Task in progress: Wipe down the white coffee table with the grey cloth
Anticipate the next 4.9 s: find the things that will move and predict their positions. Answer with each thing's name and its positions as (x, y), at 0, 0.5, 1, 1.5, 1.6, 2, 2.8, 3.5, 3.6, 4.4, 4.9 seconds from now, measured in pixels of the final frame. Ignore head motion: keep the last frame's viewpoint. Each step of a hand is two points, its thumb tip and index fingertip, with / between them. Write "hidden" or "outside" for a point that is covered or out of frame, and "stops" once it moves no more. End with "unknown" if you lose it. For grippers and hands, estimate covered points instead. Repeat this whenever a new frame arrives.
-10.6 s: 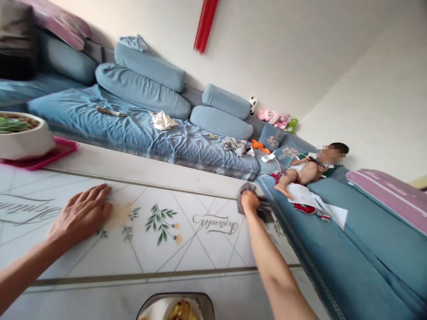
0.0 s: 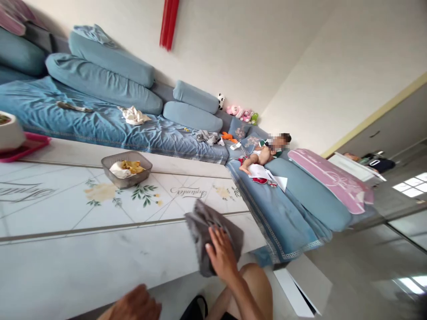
grey cleaning cloth: (213, 235) (233, 198) (211, 166) (170, 177) (176, 198) (229, 205) (206, 177) (195, 176) (191, 193) (202, 211) (182, 174)
right hand: (208, 245)/(209, 229) (231, 195)/(236, 191) (200, 161)/(203, 161) (159, 184)/(159, 175) (166, 207)/(164, 193) (221, 205)/(225, 197) (201, 176)/(201, 172) (191, 175)/(189, 171) (189, 194)/(186, 187) (201, 205)/(198, 196) (175, 175)/(178, 169)

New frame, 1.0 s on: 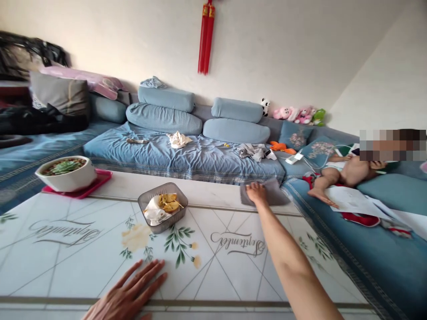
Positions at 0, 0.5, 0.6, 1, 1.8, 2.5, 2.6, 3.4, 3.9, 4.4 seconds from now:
grey cleaning cloth: (264, 193) (210, 214) (219, 250) (312, 275) (259, 211) (243, 210) (239, 241) (261, 278) (225, 207) (278, 236)
right hand: (248, 186)/(251, 185) (197, 224)/(198, 209) (206, 265)/(204, 240) (295, 271)/(298, 253) (252, 210)/(250, 203) (237, 209)/(235, 202) (237, 242)/(231, 228) (257, 266)/(251, 246) (217, 210)/(220, 199) (264, 234)/(268, 223)

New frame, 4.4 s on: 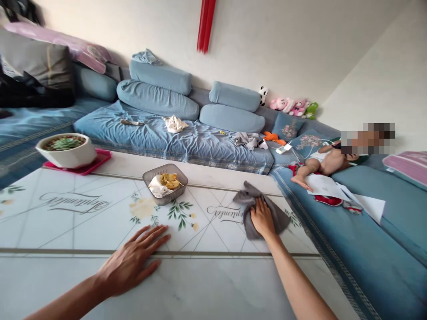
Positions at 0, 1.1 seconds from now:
grey cleaning cloth: (262, 211) (193, 273)
left hand: (157, 259)/(171, 236) (176, 291)/(184, 258)
right hand: (251, 209)/(255, 201) (178, 276)/(185, 248)

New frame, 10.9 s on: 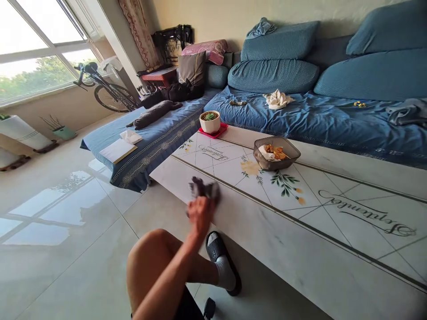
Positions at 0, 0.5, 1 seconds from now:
grey cleaning cloth: (204, 194) (200, 181) (369, 299)
left hand: (215, 203)/(214, 209) (199, 190)/(196, 195) (376, 315)/(366, 305)

